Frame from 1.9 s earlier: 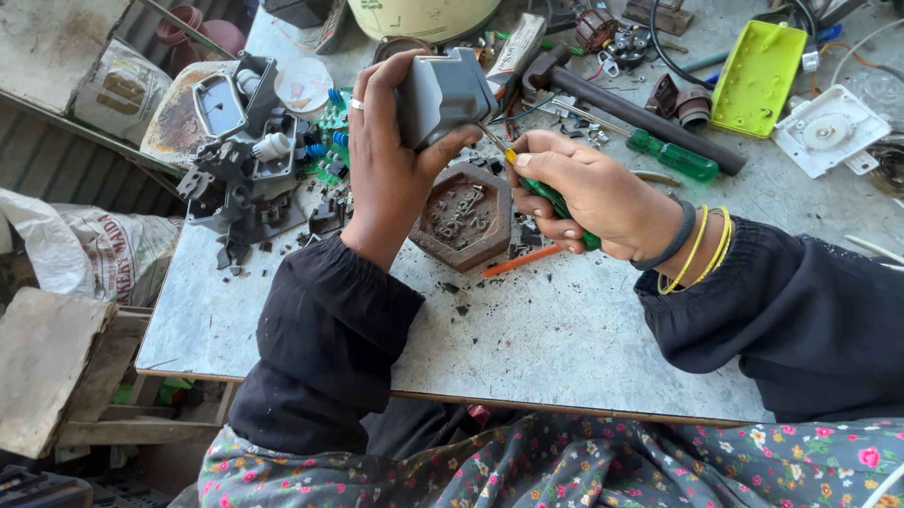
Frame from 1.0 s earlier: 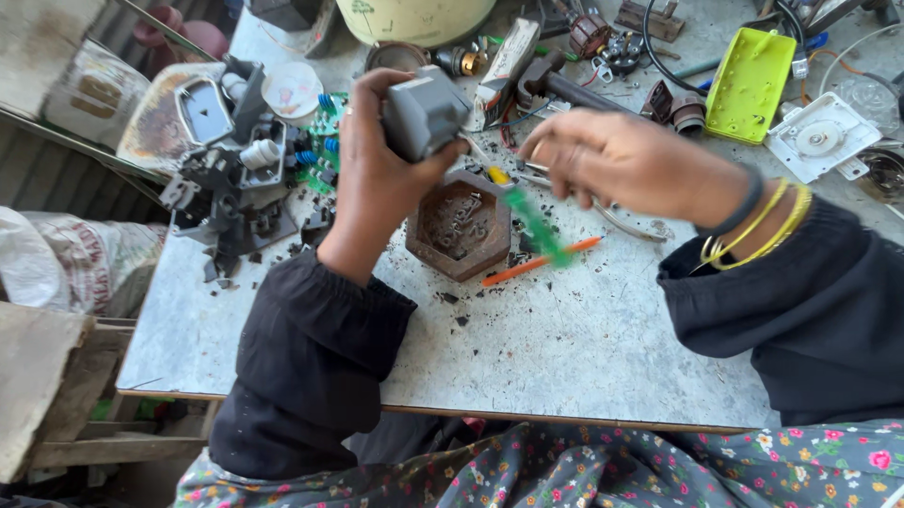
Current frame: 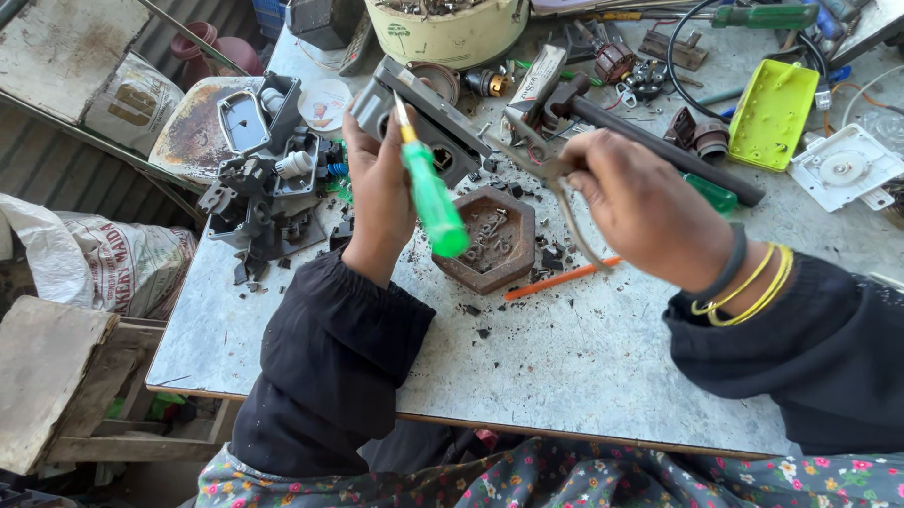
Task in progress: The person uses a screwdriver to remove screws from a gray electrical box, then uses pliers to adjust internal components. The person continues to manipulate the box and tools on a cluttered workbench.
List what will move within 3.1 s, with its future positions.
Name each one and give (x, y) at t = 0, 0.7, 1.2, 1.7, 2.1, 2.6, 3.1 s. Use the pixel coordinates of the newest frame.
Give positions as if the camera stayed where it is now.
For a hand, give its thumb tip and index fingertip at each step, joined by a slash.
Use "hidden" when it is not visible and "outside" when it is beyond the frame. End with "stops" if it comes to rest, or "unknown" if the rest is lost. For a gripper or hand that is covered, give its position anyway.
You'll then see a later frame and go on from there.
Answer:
gray electrical box: (421, 124) (435, 133) (450, 144) (460, 151) (469, 147) (471, 152) (423, 128)
green screwdriver with yellow collar: (424, 176) (511, 186) (526, 184) (531, 166) (539, 149) (535, 215) (526, 338)
metal needle-nose pliers: (551, 172) (552, 187) (550, 181) (565, 161) (585, 134) (593, 168) (586, 156)
left hand: (397, 122)/(379, 94) (451, 138)/(393, 105) (459, 141)/(407, 114) (467, 143)/(415, 117) (500, 160)/(414, 121) (493, 193)/(439, 104) (441, 146)/(400, 108)
right hand: (571, 182)/(576, 161) (569, 207)/(564, 171) (527, 260)/(551, 160) (568, 202)/(555, 134) (583, 147)/(564, 97) (601, 168)/(589, 163) (586, 171)/(603, 144)

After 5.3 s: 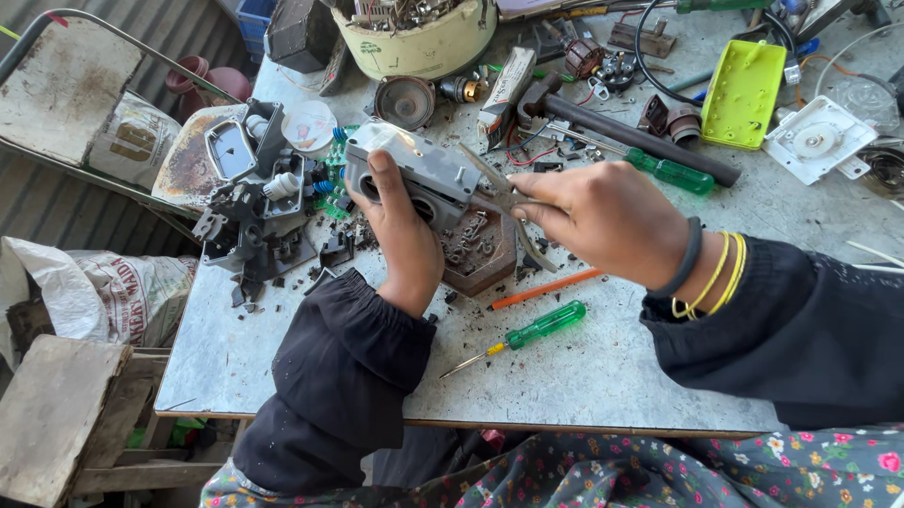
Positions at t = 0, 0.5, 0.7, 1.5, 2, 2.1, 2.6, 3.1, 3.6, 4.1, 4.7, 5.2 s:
gray electrical box: (412, 175) (409, 179) (408, 182) (445, 172) (452, 173) (454, 170) (462, 175) (460, 202) (441, 214) (429, 214) (447, 177) (441, 148)
metal needle-nose pliers: (511, 199) (506, 181) (512, 181) (544, 151) (555, 153) (555, 153) (557, 166) (547, 215) (540, 241) (530, 252) (541, 188) (549, 144)
left hand: (374, 166)/(370, 149) (388, 160)/(367, 161) (384, 160)/(374, 159) (466, 179)/(423, 171) (467, 185)/(439, 167) (467, 178)/(448, 155) (517, 213)/(467, 132) (520, 224)/(467, 158) (477, 220)/(455, 176) (460, 215)/(443, 175) (501, 211)/(458, 144) (430, 158)/(405, 126)
right hand: (523, 216)/(516, 182) (505, 247)/(517, 150) (533, 207)/(522, 155) (571, 155)/(548, 128) (589, 153)/(561, 139) (579, 153)/(556, 138) (568, 170)/(553, 152) (554, 222)/(544, 210) (539, 263)/(525, 247) (541, 277)/(520, 264) (549, 207)/(545, 178) (574, 159)/(562, 118)

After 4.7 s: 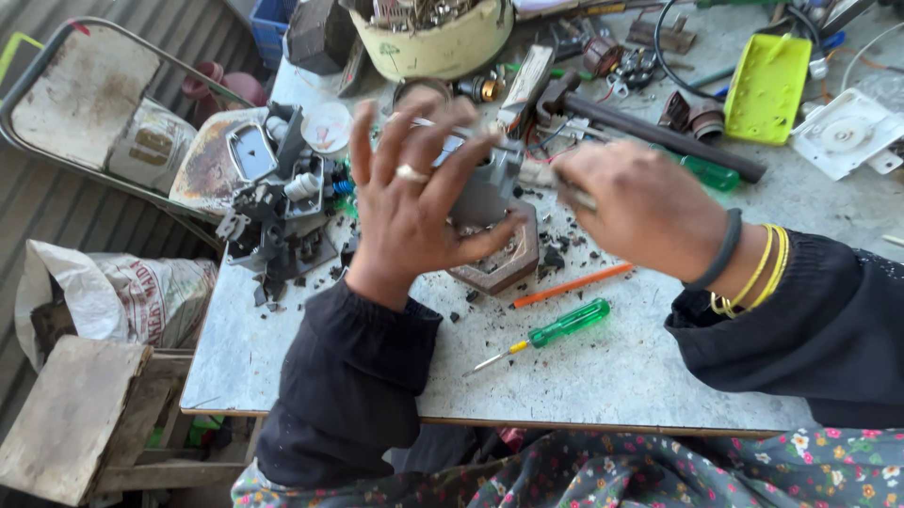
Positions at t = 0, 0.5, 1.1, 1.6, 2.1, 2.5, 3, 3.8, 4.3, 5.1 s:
gray electrical box: (463, 172) (456, 143) (420, 135) (385, 129) (416, 176) (418, 198) (435, 201) (440, 205) (443, 207) (449, 206)
green screwdriver with yellow collar: (538, 337) (538, 337) (538, 337) (538, 337) (538, 337) (546, 276) (548, 197) (562, 202) (571, 190) (578, 195)
metal needle-nose pliers: (558, 183) (566, 138) (531, 164) (527, 173) (580, 186) (599, 183) stops
left hand: (518, 207)/(475, 138) (445, 154)/(419, 122) (393, 148)/(382, 112) (338, 140)/(317, 104) (366, 146)/(398, 124) (390, 171)/(426, 139) (427, 193)/(442, 151) (466, 227)/(449, 162) stops
right hand: (566, 202)/(562, 173) (592, 153)/(581, 112) (558, 198)/(565, 157) (558, 188)/(571, 176) (591, 247)/(589, 228) (580, 297)/(568, 282) (569, 212)/(551, 231) (574, 200)/(545, 233) (563, 228)/(547, 188) (571, 188)/(541, 237)

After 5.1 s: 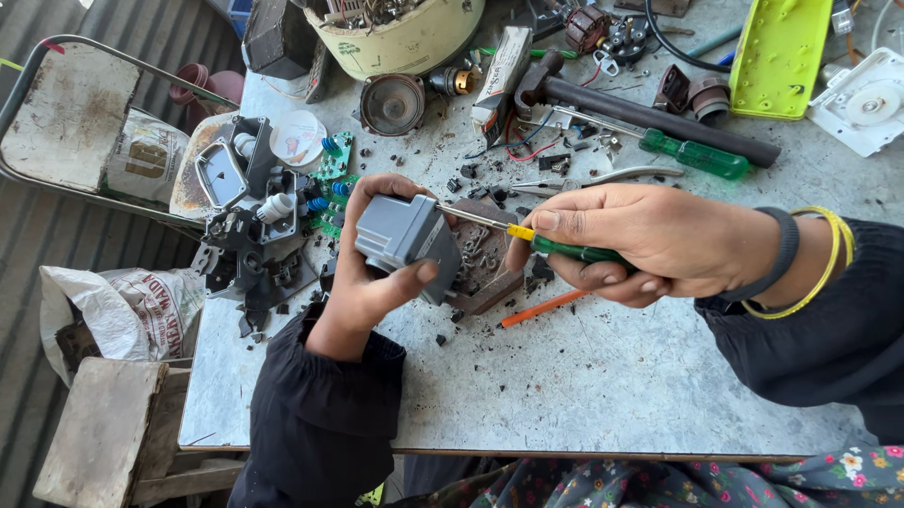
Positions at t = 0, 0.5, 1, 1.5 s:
left hand: (431, 270)/(408, 191) (449, 264)/(417, 201) (447, 257)/(416, 197) (450, 255)/(418, 196)
right hand: (544, 214)/(518, 270) (542, 247)/(518, 241) (544, 264)/(529, 210) (537, 253)/(510, 212)

